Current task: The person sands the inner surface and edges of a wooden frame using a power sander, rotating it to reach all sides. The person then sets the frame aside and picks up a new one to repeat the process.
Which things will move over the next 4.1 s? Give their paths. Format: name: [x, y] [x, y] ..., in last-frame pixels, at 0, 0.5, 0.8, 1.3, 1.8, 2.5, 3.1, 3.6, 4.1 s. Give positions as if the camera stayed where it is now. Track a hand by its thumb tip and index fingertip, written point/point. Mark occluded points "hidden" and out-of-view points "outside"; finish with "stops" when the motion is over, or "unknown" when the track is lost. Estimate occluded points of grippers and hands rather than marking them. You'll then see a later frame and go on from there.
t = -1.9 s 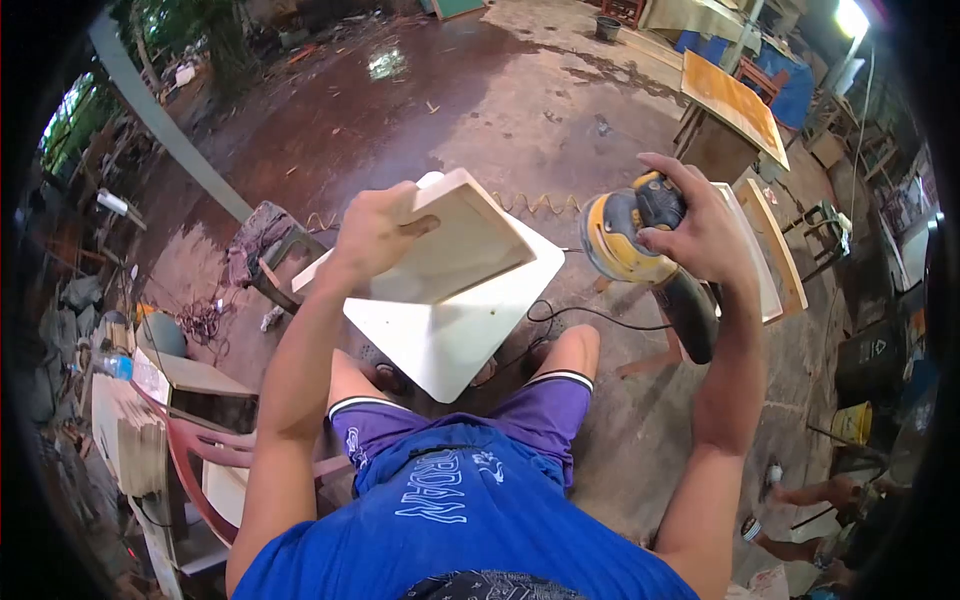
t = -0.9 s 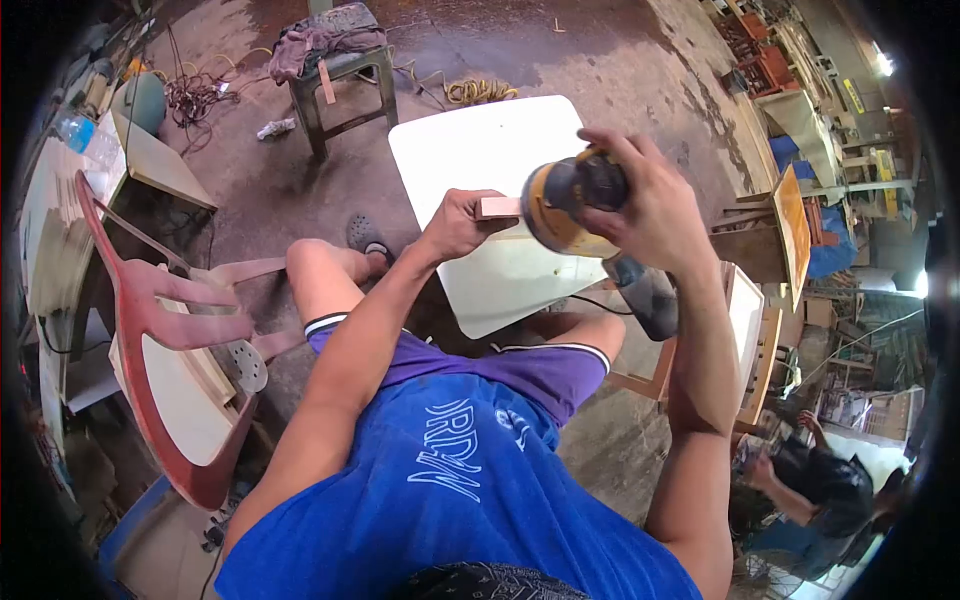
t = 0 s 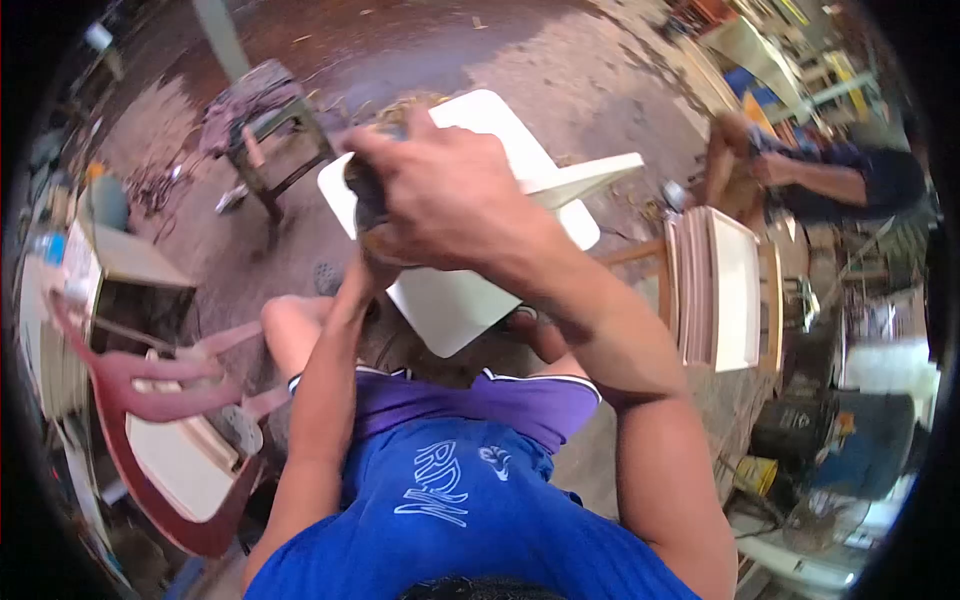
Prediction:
shallow wooden tray frame: [558, 186] [485, 216] [500, 206] [486, 206] [565, 188] [511, 200] [463, 213] [560, 186] [430, 228]
yellow and black power sander: [375, 202] [600, 154] [644, 158] [623, 160] [449, 176] [654, 152] [561, 175] [402, 222] [538, 278]
left hand: [417, 238]/[411, 210] [426, 238]/[428, 232] [421, 232]/[422, 222] [421, 237]/[424, 225] [418, 235]/[421, 227] [419, 233]/[419, 225] [418, 231]/[421, 225] [408, 218]/[409, 201] [351, 241]/[342, 248]
right hand: [385, 223]/[367, 149] [606, 138]/[610, 90] [654, 149]/[659, 107] [633, 147]/[630, 96] [466, 218]/[447, 143] [664, 134]/[663, 96] [560, 166]/[548, 102] [423, 259]/[384, 167] [548, 291]/[543, 240]

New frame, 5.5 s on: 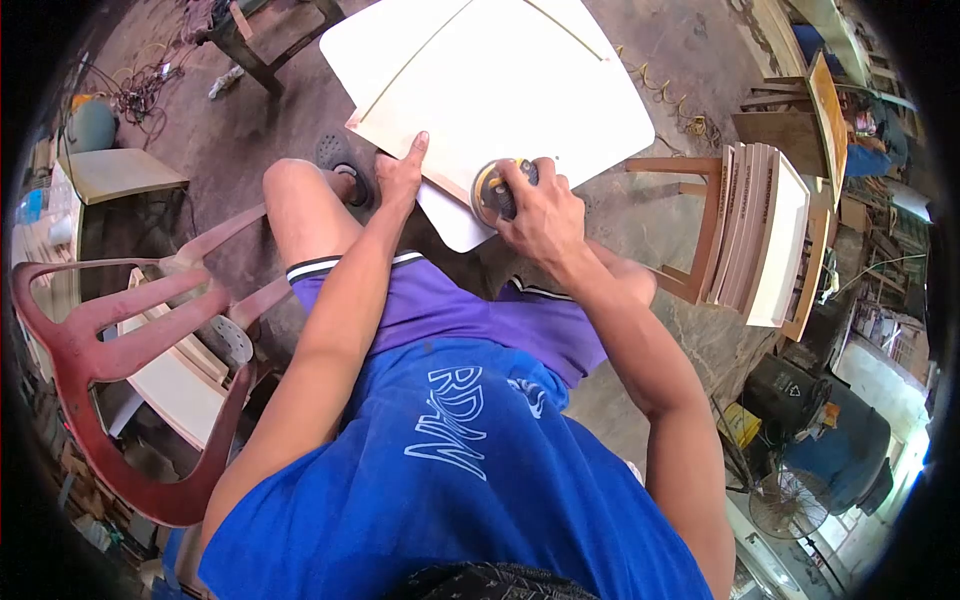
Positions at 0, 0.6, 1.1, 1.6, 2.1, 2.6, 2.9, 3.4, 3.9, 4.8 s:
shallow wooden tray frame: [480, 93] [482, 94] [482, 96] [481, 92] [481, 95] [480, 96] [481, 95] [480, 94] [479, 94] [493, 111]
yellow and black power sander: [506, 192] [514, 204] [516, 186] [503, 208] [518, 191] [522, 189] [500, 192] [505, 180] [523, 177] [471, 210]
left hand: [426, 134]/[407, 135] [427, 134]/[411, 137] [428, 139]/[408, 149] [428, 136]/[408, 144] [428, 138]/[406, 147] [430, 137]/[410, 146] [430, 139]/[404, 151] [432, 139]/[411, 147] [433, 139]/[393, 136] [397, 144]/[356, 103]
right hand: [499, 215]/[504, 170] [506, 221]/[513, 176] [508, 206]/[514, 162] [496, 228]/[500, 185] [520, 214]/[519, 165] [517, 211]/[522, 166] [496, 209]/[504, 165] [502, 199]/[507, 152] [518, 184]/[533, 143] [466, 238]/[456, 193]

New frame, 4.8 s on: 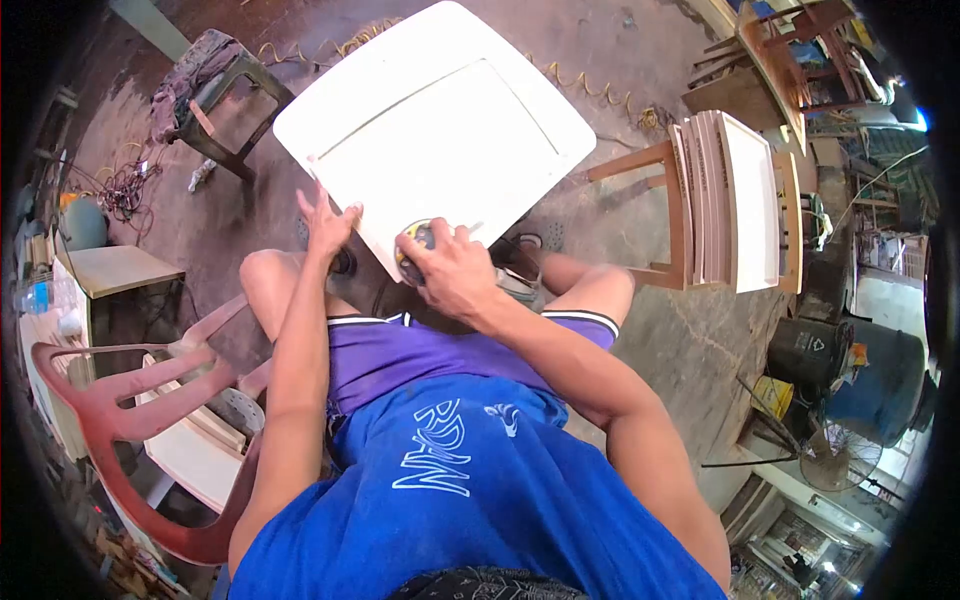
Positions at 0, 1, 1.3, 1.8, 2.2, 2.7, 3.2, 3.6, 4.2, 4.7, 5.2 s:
shallow wooden tray frame: [435, 157] [433, 149] [430, 137] [423, 137] stops
yellow and black power sander: [422, 250] [536, 181] [473, 176] [532, 150] [556, 144] [569, 134] [565, 141] [567, 134] [471, 170] [566, 147] [573, 136]
left hand: [355, 207]/[313, 178] [348, 171]/[324, 166] [340, 163]/[311, 159] stops
right hand: [424, 277]/[405, 238] [543, 188]/[550, 143] [461, 188]/[469, 150] [524, 151]/[541, 117] [556, 140]/[570, 106] [571, 127]/[587, 95] [569, 137]/[582, 103] [569, 130]/[584, 97] [461, 183]/[466, 144] [569, 146]/[582, 111] [574, 134]/[585, 100]

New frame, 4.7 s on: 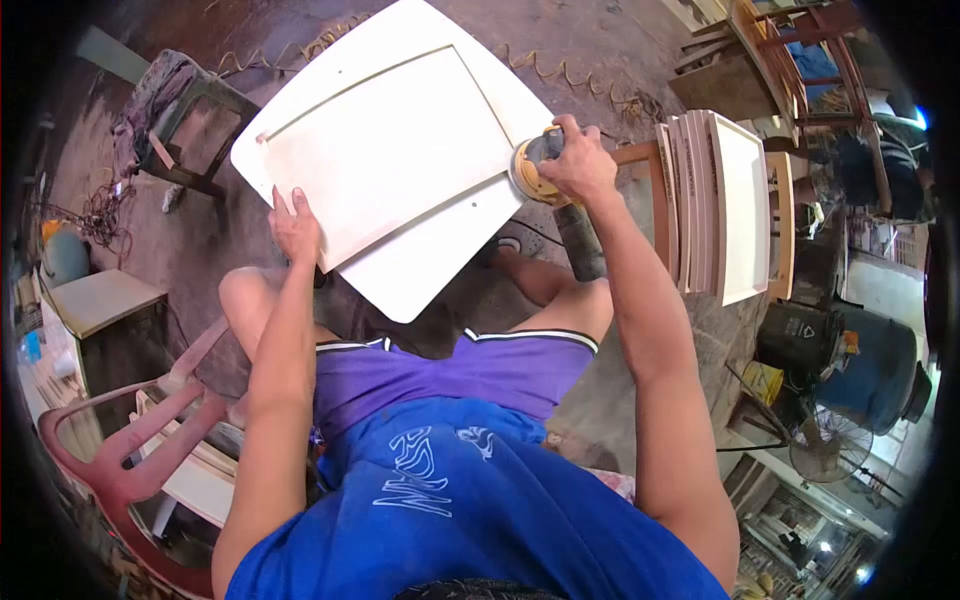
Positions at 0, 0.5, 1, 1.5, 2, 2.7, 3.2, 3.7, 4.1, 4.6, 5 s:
shallow wooden tray frame: [387, 150] [386, 152] [385, 154] [390, 149] [399, 153] [403, 152] [403, 154] [404, 157] [405, 149] [409, 152] [403, 147]
yellow and black power sander: [542, 165] [549, 152] [534, 151] [540, 254] [580, 248] [468, 275] [430, 269] [432, 253] [461, 218] [453, 225] [486, 194]
left hand: [297, 191]/[272, 185] [297, 191]/[274, 184] [297, 191]/[274, 182] [291, 176]/[270, 167] [316, 107]/[285, 81] [357, 182]/[306, 154] unknown
right hand: [544, 164]/[559, 123] [550, 151]/[563, 110] [535, 151]/[546, 110] [564, 273]/[554, 218] [597, 276]/[603, 222] [486, 300]/[470, 253] [430, 289]/[420, 248] [424, 272]/[433, 227] [451, 229]/[467, 183] [445, 236]/[449, 197] [475, 199]/[494, 159]

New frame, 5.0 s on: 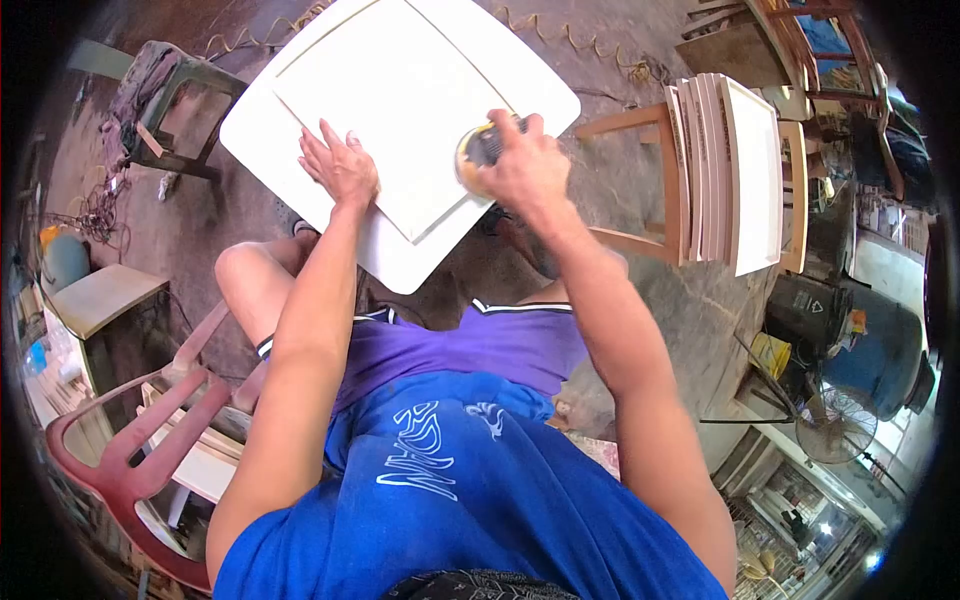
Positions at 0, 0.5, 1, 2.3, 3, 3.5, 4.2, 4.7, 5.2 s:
yellow and black power sander: [486, 156] [532, 126] [551, 132] [537, 163] [527, 158] [549, 144] [516, 164] [480, 178] [599, 142]
right hand: [475, 161]/[494, 119] [536, 125]/[551, 81] [556, 134]/[568, 90] [545, 170]/[554, 123] [538, 163]/[543, 114] [559, 148]/[566, 102] [524, 176]/[524, 127] [472, 196]/[478, 153] [602, 149]/[612, 106]

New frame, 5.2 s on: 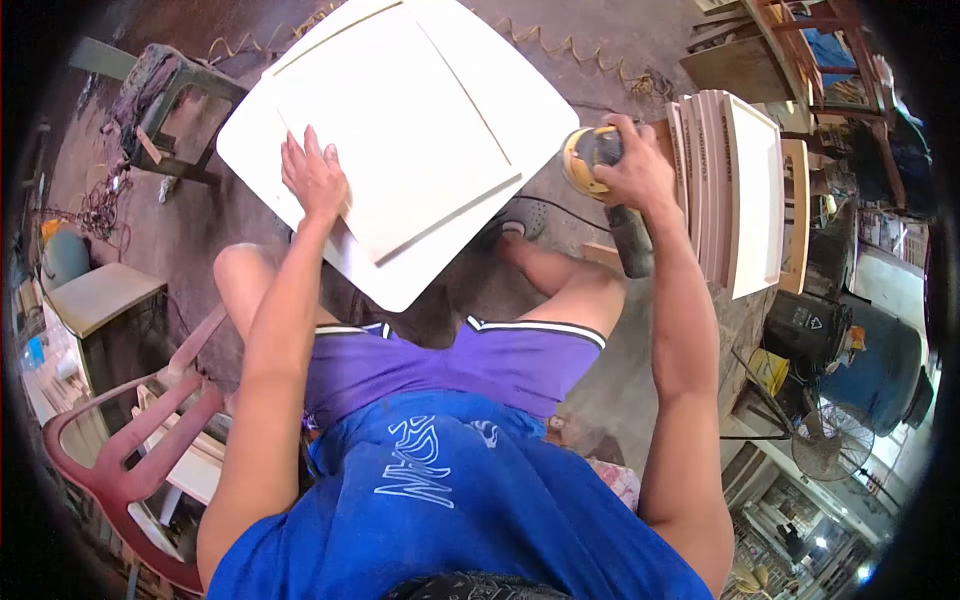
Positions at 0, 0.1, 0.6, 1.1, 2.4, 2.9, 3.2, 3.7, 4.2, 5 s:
shallow wooden tray frame: [387, 132] [381, 136] [397, 157] [383, 159] [399, 151] [396, 150] stops
yellow and black power sander: [595, 162] [598, 174] [500, 222] [414, 247] [401, 245] [528, 136] [477, 167] [382, 245] [460, 163] [534, 118]
left hand: [331, 148]/[307, 127] [323, 138]/[304, 112] [317, 148]/[261, 140] [337, 205]/[299, 200] [320, 192]/[270, 207] stops
right hand: [599, 170]/[610, 125] [606, 186]/[618, 136] [517, 248]/[507, 193] [429, 270]/[408, 225] [395, 265]/[392, 229] [535, 135]/[542, 88] [475, 176]/[480, 128] [390, 264]/[370, 230] [462, 169]/[468, 115] [539, 113]/[555, 70]

